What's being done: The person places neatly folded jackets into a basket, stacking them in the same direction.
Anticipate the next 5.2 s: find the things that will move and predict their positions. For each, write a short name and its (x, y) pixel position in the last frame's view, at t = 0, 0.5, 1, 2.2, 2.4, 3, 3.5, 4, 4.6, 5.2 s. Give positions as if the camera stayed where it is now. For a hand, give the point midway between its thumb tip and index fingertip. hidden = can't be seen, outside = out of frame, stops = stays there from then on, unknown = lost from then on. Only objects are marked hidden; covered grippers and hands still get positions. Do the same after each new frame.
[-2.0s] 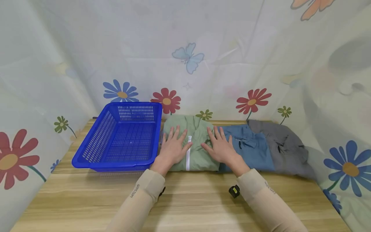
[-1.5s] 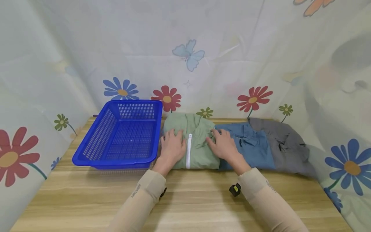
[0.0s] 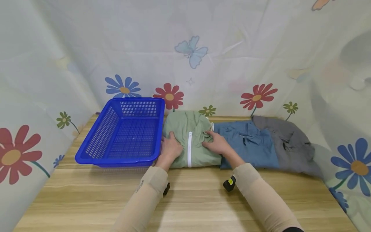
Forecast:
green folded jacket with white zipper: (191, 139) (191, 139) (193, 142) (195, 130) (192, 127) (171, 119) (148, 118) (131, 123) (121, 128) (134, 128)
left hand: (171, 137) (171, 136) (173, 135) (174, 120) (170, 118) (150, 111) (130, 111) (116, 115) (106, 121) (119, 122)
right hand: (200, 136) (201, 134) (201, 135) (205, 124) (201, 121) (183, 112) (163, 111) (146, 115) (137, 120) (148, 122)

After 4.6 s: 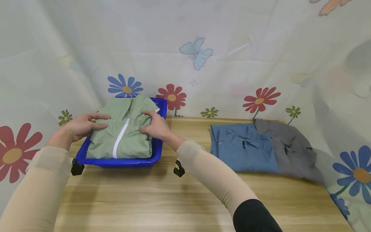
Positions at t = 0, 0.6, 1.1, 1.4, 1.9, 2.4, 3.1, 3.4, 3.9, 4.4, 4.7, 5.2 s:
green folded jacket with white zipper: (123, 128) (136, 129) (143, 134) stops
blue folded jacket: (244, 148) (244, 148) (244, 148) (244, 148) (244, 148) (245, 149) (235, 148) (225, 148) (222, 148) (223, 149) (224, 151) (225, 155)
left hand: (109, 121) (121, 122) (125, 114) (140, 119) (181, 138) (201, 159) (200, 146) (196, 144) (196, 139) (197, 136) (199, 137) (201, 144)
right hand: (139, 121) (150, 122) (162, 118) (174, 122) (202, 134) (235, 141) (222, 146) (215, 144) (234, 140) (233, 141) (234, 143) (235, 148)

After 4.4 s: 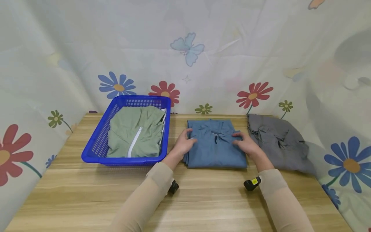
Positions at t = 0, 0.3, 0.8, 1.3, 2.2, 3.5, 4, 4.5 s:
blue folded jacket: (216, 144) (217, 145) (218, 149) (218, 149) (207, 133) (169, 122) (155, 121) (144, 129)
left hand: (191, 133) (193, 134) (196, 141) (194, 141) (182, 123) (145, 114) (133, 114) (123, 121)
right hand: (228, 138) (228, 140) (229, 144) (229, 142) (220, 125) (186, 114) (174, 112) (163, 119)

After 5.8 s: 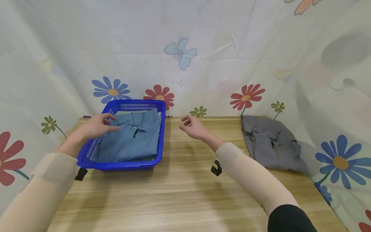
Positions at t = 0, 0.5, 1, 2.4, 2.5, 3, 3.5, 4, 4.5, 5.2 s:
gray folded jacket: (273, 143) (273, 143) (273, 143) (267, 142) (266, 142) (252, 145) (241, 147) (229, 150) (219, 152) (211, 154)
left hand: (118, 124) (141, 130) (158, 136) (188, 159) (190, 160) (195, 166) (195, 160) (197, 150) (194, 144) (193, 144)
right hand: (177, 123) (201, 133) (227, 132) (260, 137) (259, 138) (247, 140) (235, 142) (223, 143) (213, 145) (218, 143)

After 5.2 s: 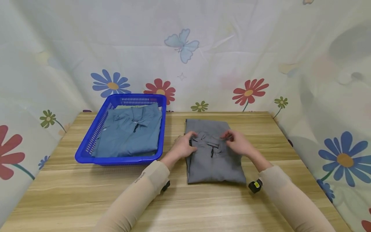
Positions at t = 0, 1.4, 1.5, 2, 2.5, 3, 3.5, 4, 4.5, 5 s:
gray folded jacket: (213, 150) (214, 154) (214, 155) (215, 152) (208, 142) (191, 134) (171, 128) (152, 125) (135, 125) (128, 126)
left hand: (194, 140) (195, 142) (195, 142) (194, 139) (186, 129) (170, 119) (151, 113) (133, 110) (118, 110) (111, 111)
right hand: (220, 139) (224, 149) (224, 148) (225, 142) (219, 134) (205, 124) (188, 117) (169, 112) (152, 113) (147, 114)

